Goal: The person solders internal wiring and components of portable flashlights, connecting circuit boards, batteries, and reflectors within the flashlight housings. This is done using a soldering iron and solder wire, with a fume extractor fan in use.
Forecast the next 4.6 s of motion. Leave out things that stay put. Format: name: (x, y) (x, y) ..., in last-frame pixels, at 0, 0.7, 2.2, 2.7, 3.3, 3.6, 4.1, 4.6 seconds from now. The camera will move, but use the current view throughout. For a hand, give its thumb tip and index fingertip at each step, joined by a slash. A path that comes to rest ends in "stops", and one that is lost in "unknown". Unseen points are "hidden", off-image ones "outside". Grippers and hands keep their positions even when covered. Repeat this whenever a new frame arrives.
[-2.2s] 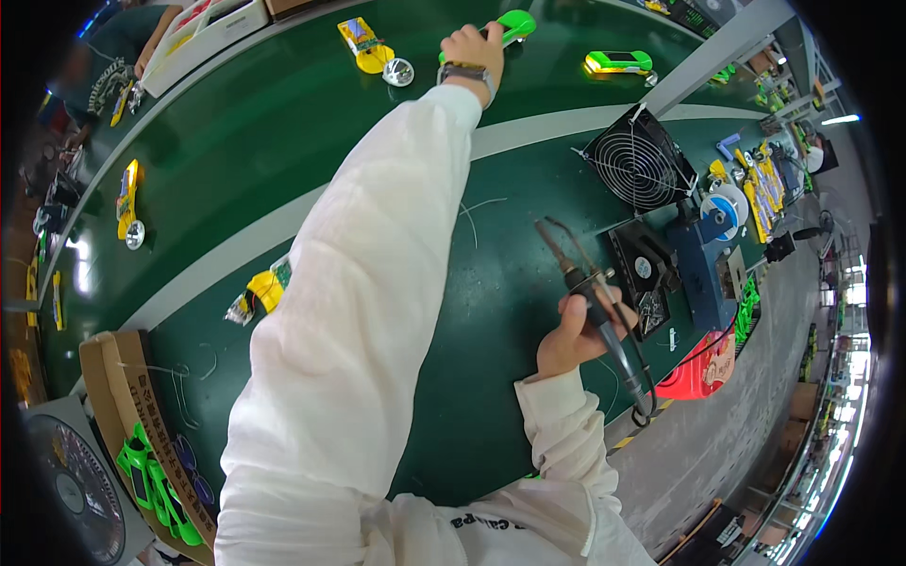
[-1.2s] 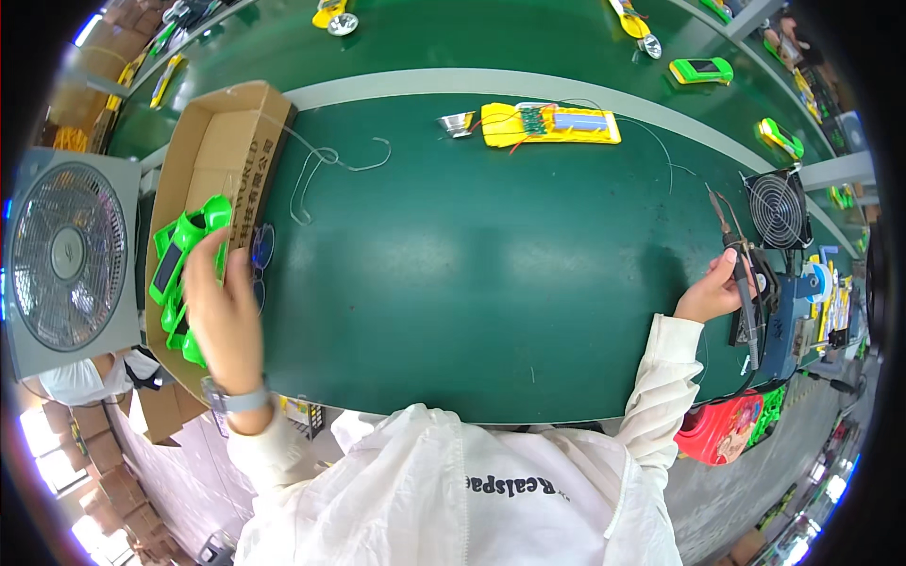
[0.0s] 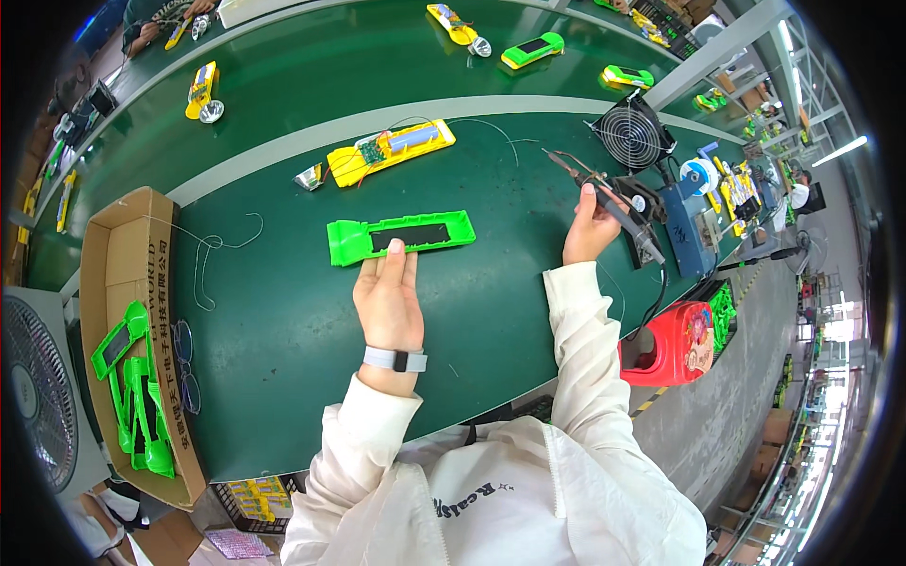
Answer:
soldering iron with solder feed tube: (609, 204) (595, 198) (580, 176) (560, 178) (558, 177) (565, 178) (571, 192) (556, 195)
green flashlight half-shell with solar panel: (401, 236) (386, 241) (386, 241) (386, 241) (386, 241) (380, 216) (375, 234) (402, 217)
yellow flashlight half with battery, circuit board and reflector: (385, 151) (385, 151) (385, 151) (385, 151) (383, 154) (380, 161) (371, 187) (375, 172)
left hand: (394, 242)/(387, 228) (393, 272)/(382, 274) (348, 214)/(338, 183) (342, 217)/(341, 182) (341, 210)/(341, 190) (332, 211)/(333, 200) (315, 227)/(310, 209) (385, 205)/(382, 181)
right hand: (585, 185)/(597, 188) (572, 182)/(588, 183) (543, 159)/(561, 164) (531, 162)/(549, 168) (528, 161)/(545, 167) (534, 161)/(552, 168) (549, 179)/(566, 184) (548, 185)/(559, 189)

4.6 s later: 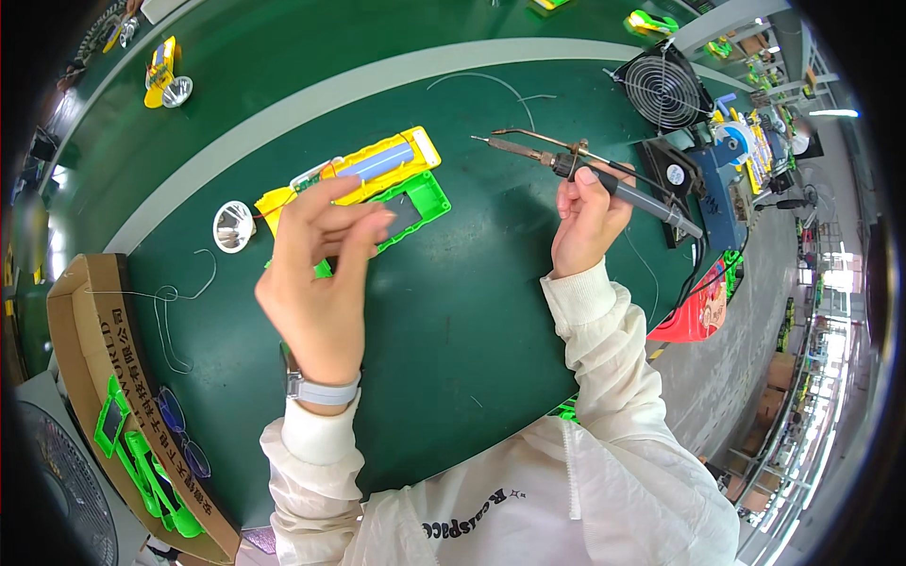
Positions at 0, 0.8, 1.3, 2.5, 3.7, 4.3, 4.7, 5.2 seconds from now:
soldering iron with solder feed tube: (592, 175) (531, 191) (519, 191) (516, 192) (508, 190) stops
left hand: (366, 220)/(355, 189) (387, 223)/(381, 218) stops
right hand: (582, 164)/(594, 166) (515, 199)/(545, 169) (510, 189)/(540, 162) (520, 198)/(541, 174) (510, 198)/(526, 177) (508, 198)/(524, 187) (498, 204)/(524, 185) (491, 221)/(525, 181)

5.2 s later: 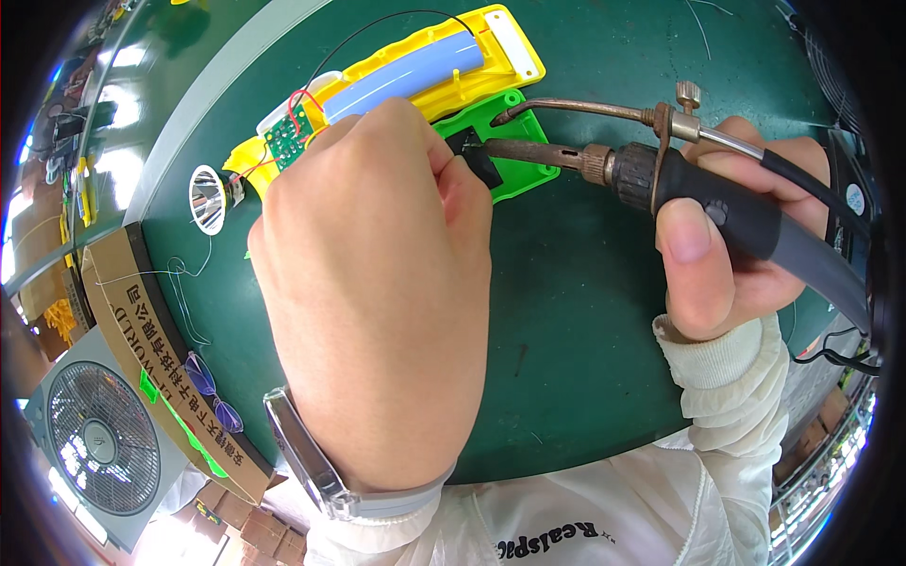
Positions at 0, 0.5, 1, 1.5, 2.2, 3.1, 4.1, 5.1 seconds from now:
soldering iron with solder feed tube: (670, 183) (677, 185) (672, 188) (667, 192) (742, 175) (783, 153) (805, 117) (797, 117)
green flashlight half-shell with solar panel: (463, 156) (463, 156) (463, 156) (463, 156) (463, 156) (480, 162) (395, 176) (421, 166)
yellow flashlight half with battery, circuit board and reflector: (365, 96) (365, 96) (365, 96) (365, 96) (365, 96) (369, 79) (306, 163) (326, 167)
left hand: (430, 182)/(416, 181) (431, 183)/(417, 182) (431, 181)/(417, 180) (432, 181)/(418, 180) (427, 177)/(414, 176) (444, 140)/(436, 121) (360, 257)/(321, 215) (379, 317)/(387, 305)
right hand: (629, 228)/(702, 155) (646, 226)/(718, 153) (635, 227)/(722, 157) (645, 228)/(724, 162) (750, 180)/(772, 156) (795, 153)/(798, 133) (764, 67)/(783, 82) (757, 65)/(775, 84)

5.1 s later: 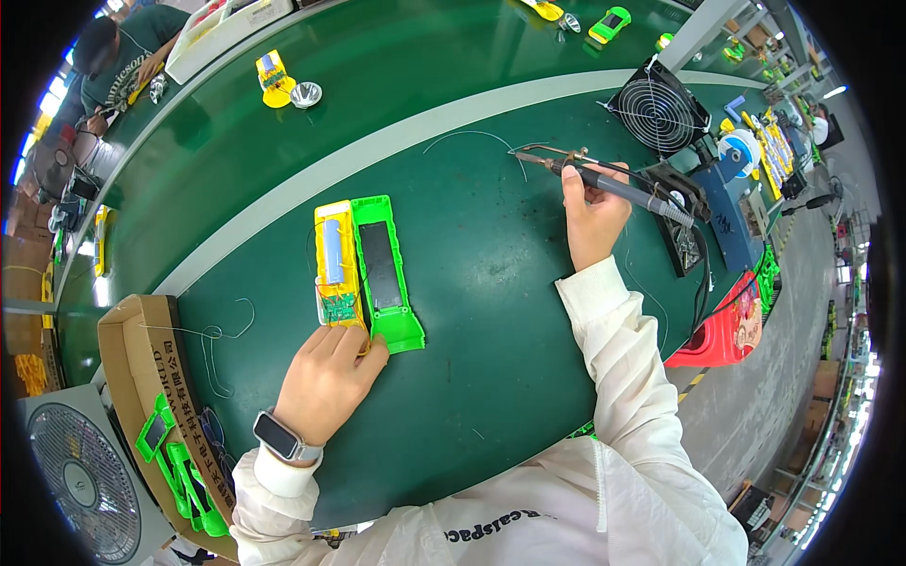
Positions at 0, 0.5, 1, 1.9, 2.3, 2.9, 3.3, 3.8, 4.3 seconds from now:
soldering iron with solder feed tube: (600, 181) (601, 182) (597, 187) (613, 183) (602, 181) (600, 176) (608, 174) (610, 172) (556, 270)
green flashlight half-shell with solar panel: (385, 273) (367, 287) stops
yellow flashlight half with battery, circuit board and reflector: (337, 273) (323, 296) (320, 295) (309, 284) stops
left hand: (365, 360)/(371, 348) (380, 377)/(376, 359) (368, 369)/(378, 331) (336, 361)/(348, 334) (340, 368)/(346, 347) (333, 374)/(335, 361) (332, 371)/(334, 361) (335, 365)/(339, 349) (348, 321)/(346, 306)
right hand: (564, 166)/(583, 170) (562, 166)/(583, 170) (555, 172)/(577, 170) (581, 164)/(601, 165) (581, 169)/(607, 172) (594, 166)/(600, 168) (599, 162)/(609, 169) (605, 162)/(610, 171) (563, 258)/(577, 243)

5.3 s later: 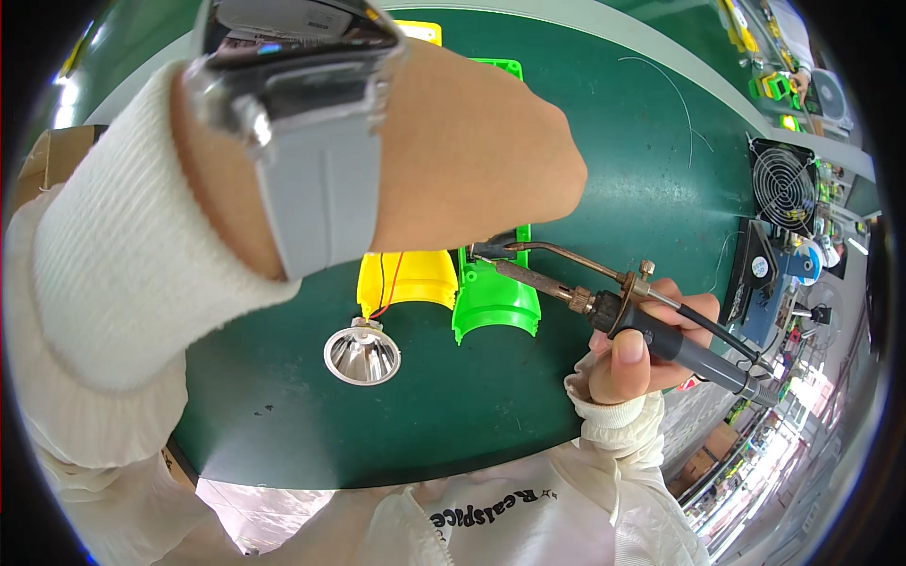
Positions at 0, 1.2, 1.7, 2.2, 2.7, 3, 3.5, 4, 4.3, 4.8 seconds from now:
soldering iron with solder feed tube: (630, 320) (638, 316) (633, 310) (634, 310) (636, 307) (636, 306) (631, 301) stops
left hand: (464, 207)/(450, 206) (486, 213)/(456, 207) (483, 215)/(483, 215) (504, 182)/(520, 169) (479, 218)/(477, 208) (497, 235)/(494, 227) (517, 208)/(505, 212) (449, 194)/(458, 198) (448, 175)/(456, 178) (459, 191)/(461, 194)
right hand: (610, 343)/(655, 307) (631, 334)/(669, 301) (624, 328)/(665, 297) (625, 326)/(664, 296) (621, 323)/(657, 294) (631, 321)/(661, 292) (620, 316)/(650, 292) (605, 316)/(646, 294) stops

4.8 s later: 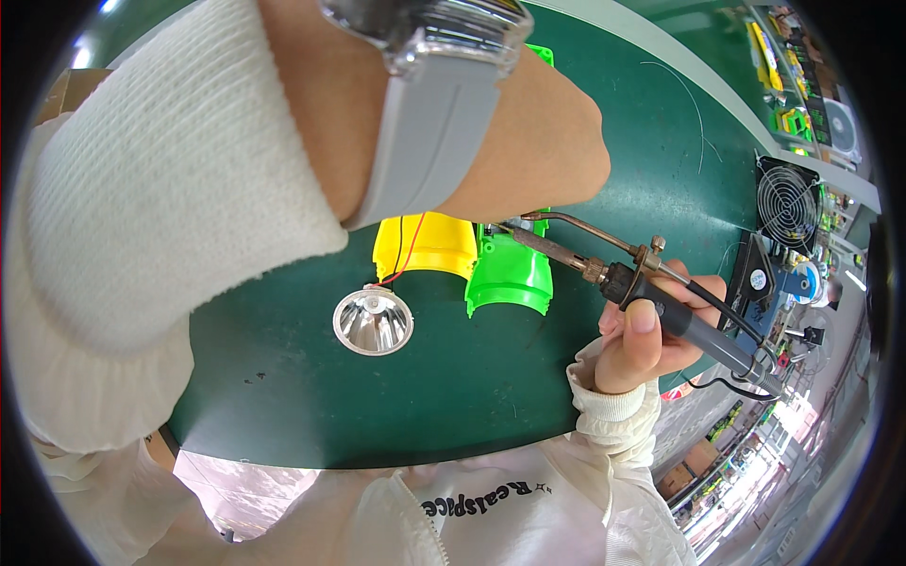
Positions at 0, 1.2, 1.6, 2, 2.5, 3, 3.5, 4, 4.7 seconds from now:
soldering iron with solder feed tube: (638, 293) (642, 296) (638, 295) (638, 293) (638, 294) (638, 294) (692, 314) (708, 266) (720, 249)
green flashlight half-shell with solar panel: (511, 222) (511, 222) (511, 222) (511, 222) (511, 222) (511, 222) (511, 222) (503, 177) (547, 133)
left hand: (486, 165)/(487, 169) (487, 177)/(480, 179) (493, 175)/(488, 177) (480, 167)/(477, 168) (483, 175)/(479, 176) (480, 167)/(477, 168) (476, 178)/(471, 174) (467, 175)/(484, 169) (549, 177)/(536, 132)
right hand: (615, 305)/(656, 289) (631, 308)/(665, 290) (616, 309)/(658, 289) (618, 309)/(663, 290) (617, 308)/(662, 289) (620, 310)/(663, 290) (701, 323)/(705, 299) (718, 258)/(711, 258) (726, 236)/(717, 238)

